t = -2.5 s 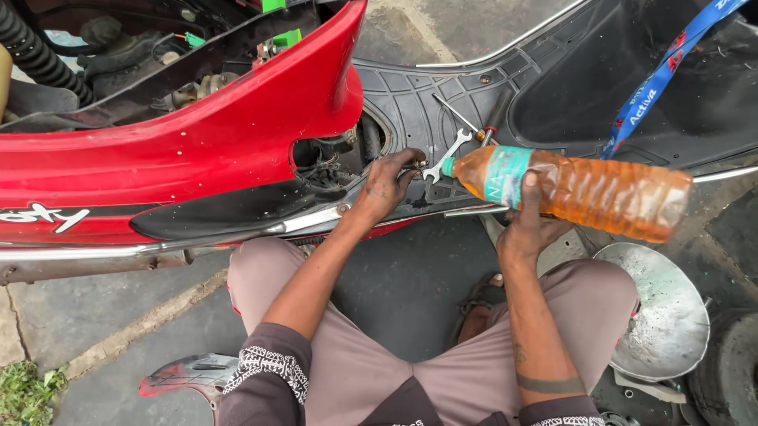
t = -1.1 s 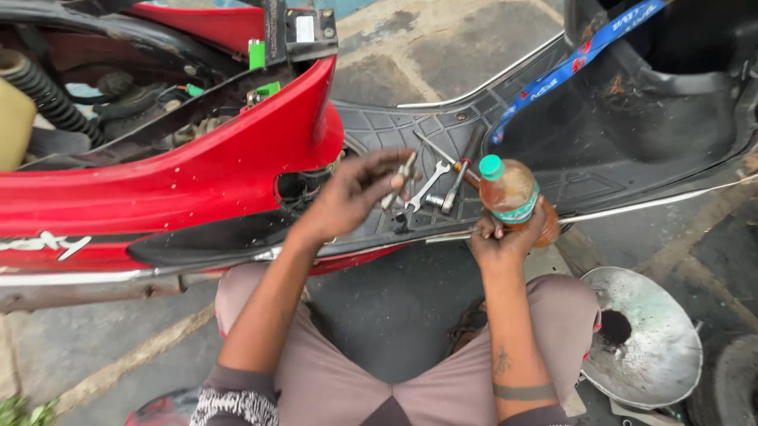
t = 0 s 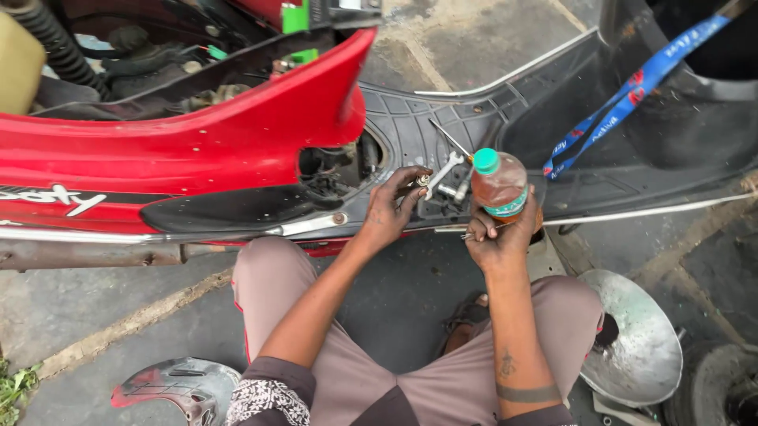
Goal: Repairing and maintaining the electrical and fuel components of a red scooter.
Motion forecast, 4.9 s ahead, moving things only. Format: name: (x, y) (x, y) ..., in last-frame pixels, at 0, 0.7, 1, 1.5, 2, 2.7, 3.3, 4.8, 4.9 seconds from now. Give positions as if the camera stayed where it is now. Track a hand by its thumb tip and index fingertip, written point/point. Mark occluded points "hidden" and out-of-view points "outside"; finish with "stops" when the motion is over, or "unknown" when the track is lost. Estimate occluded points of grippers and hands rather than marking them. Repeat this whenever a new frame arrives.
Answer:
plastic bottle of amber liquid with teal cap: (501, 189) (449, 119) (465, 128) (459, 134) (451, 128) stops
spark plug: (423, 181) (397, 170) (398, 172) (403, 174) (408, 193) (432, 187) (455, 182) (367, 205) (363, 208)
left hand: (424, 191)/(426, 173) (397, 178)/(394, 160) (398, 180)/(395, 163) (403, 182)/(400, 165) (414, 194)/(405, 180) (432, 198)/(426, 180) (446, 203)/(429, 190) (366, 202)/(369, 205) (360, 206)/(363, 208)
right hand: (536, 189)/(491, 186) (473, 116)/(447, 120) (481, 126)/(457, 120) (464, 128)/(444, 132) (434, 166)/(430, 169) (438, 170)/(434, 176) (477, 147)/(475, 155) (357, 176)/(353, 166) (357, 177)/(353, 167)

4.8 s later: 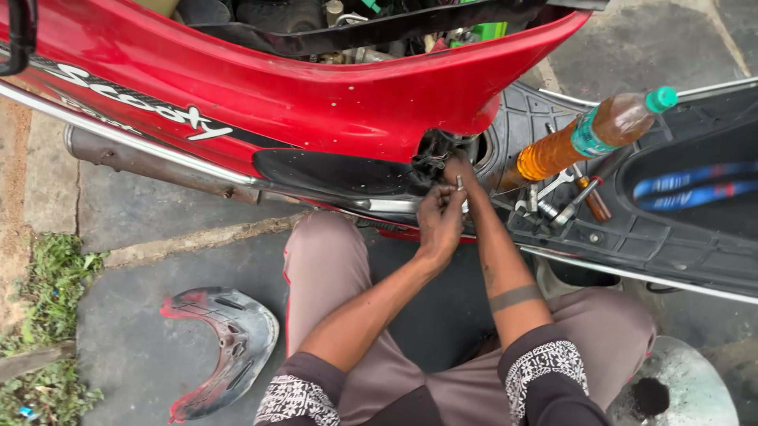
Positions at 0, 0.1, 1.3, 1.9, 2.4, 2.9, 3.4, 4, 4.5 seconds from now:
spark plug: (462, 193) (456, 194) (433, 230) hidden hidden hidden hidden hidden hidden
left hand: (462, 189)/(462, 193) (455, 192)/(454, 194) (430, 224)/(432, 227) (393, 211)/(391, 226) (354, 180)/(368, 173) (357, 184)/(369, 180) (330, 223)/(339, 221) (470, 220)/(452, 182) (475, 234)/(444, 182)
right hand: (444, 156)/(441, 144) (443, 157)/(441, 145) (406, 208)/(392, 178) (443, 191)/(450, 174) (435, 191)/(439, 180) (427, 200)/(432, 160) (446, 164)/(441, 157) (464, 159)/(459, 159) (468, 155)/(467, 154)

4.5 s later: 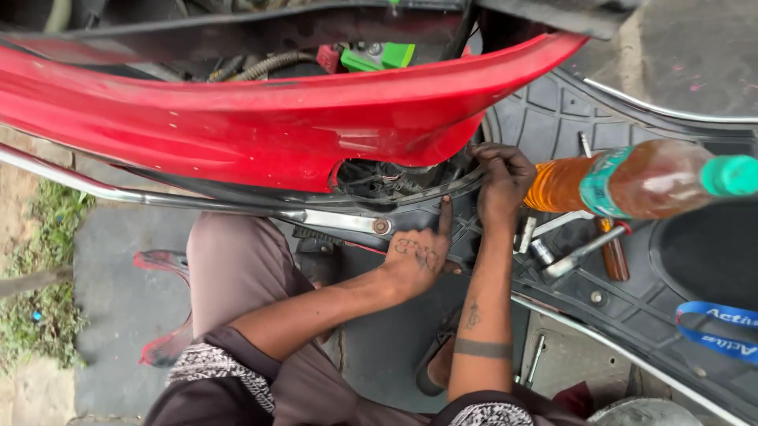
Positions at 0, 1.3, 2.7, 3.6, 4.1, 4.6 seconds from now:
red spark plug cap with lead: hidden hidden hidden (429, 257) (436, 259) (444, 262)
left hand: (458, 271)/(436, 196) (443, 276)/(427, 235) (447, 206)/(472, 228) (442, 211)/(433, 241) (448, 225)/(435, 246) (455, 229)/(441, 251)
right hand: (485, 158)/(481, 158) (423, 166)/(416, 157) (433, 259)/(438, 238) unknown

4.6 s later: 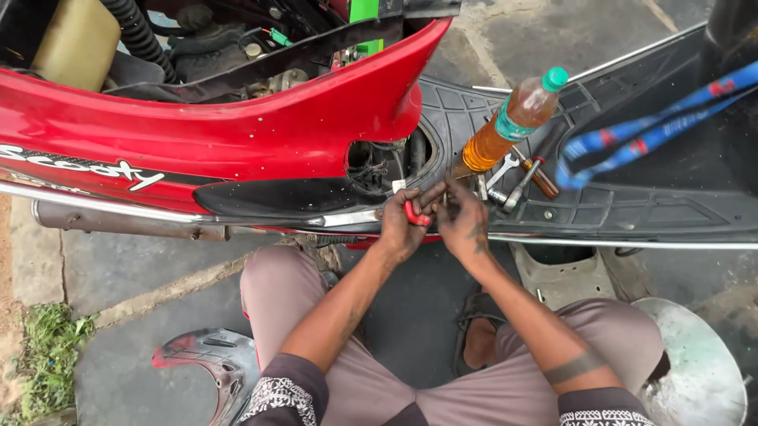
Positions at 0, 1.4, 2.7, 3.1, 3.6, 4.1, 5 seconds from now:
spark plug: (443, 199) (442, 203) (431, 224) (452, 193) (431, 161) (380, 192) (376, 185)
red spark plug cap with lead: (416, 215) (422, 203) (403, 208) (427, 197) (424, 180) (393, 207) (397, 189)
left hand: (413, 190)/(410, 207) (412, 188)/(424, 193) (408, 197)/(410, 213) (418, 196)/(443, 198) (406, 185)/(399, 177) (394, 191)/(407, 185) (398, 194)/(405, 200)
right hand: (437, 205)/(447, 178) (444, 210)/(449, 199) (421, 221)/(419, 223) (433, 204)/(442, 187) (427, 179)/(439, 143) (396, 222)/(391, 197) (405, 198)/(402, 179)

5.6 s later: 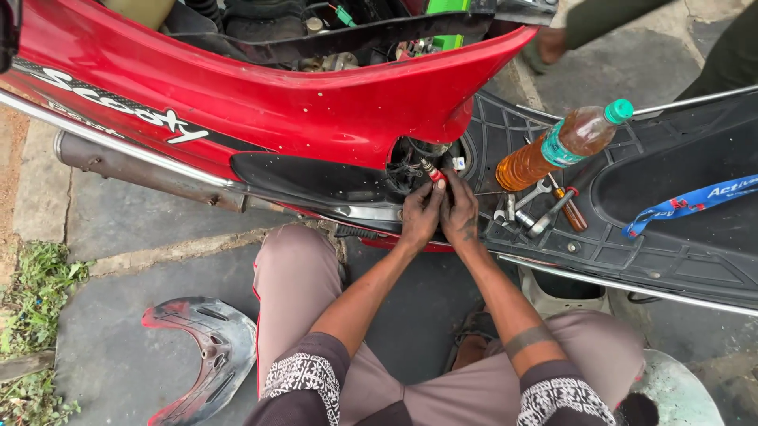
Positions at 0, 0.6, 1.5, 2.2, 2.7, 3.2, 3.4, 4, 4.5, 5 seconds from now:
spark plug: (426, 166) (418, 177) (440, 172) (432, 166) (439, 160) (446, 157) stops
red spark plug cap with lead: (438, 178) (436, 185) (466, 180) (455, 175) (462, 166) (469, 160) stops
left hand: (442, 184)/(447, 183) (441, 193)/(441, 194) (474, 184)/(472, 185) (455, 181)/(454, 183) (465, 173)/(467, 172) (467, 169)/(477, 172) (468, 168)/(479, 173) (470, 166)/(480, 173) (470, 166)/(479, 171) (469, 190)/(479, 204)
right hand: (444, 189)/(447, 169) (446, 187)/(446, 174) (484, 165)/(478, 163) (467, 177)/(463, 173) (475, 165)/(468, 166) (482, 159)/(473, 157) (482, 159)/(474, 158) stops

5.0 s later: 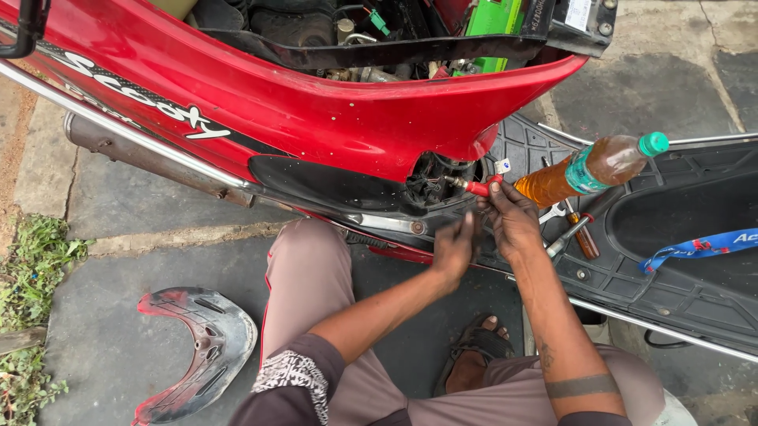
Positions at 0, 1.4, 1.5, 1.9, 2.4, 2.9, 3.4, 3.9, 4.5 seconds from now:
left hand: (475, 217)/(484, 232) (441, 326)/(443, 309) (434, 336)/(443, 314) (437, 334)/(443, 311) (436, 332)/(447, 308) (438, 331)/(448, 307) (437, 331)/(447, 306) (460, 309)/(462, 288) (478, 199)/(493, 202)

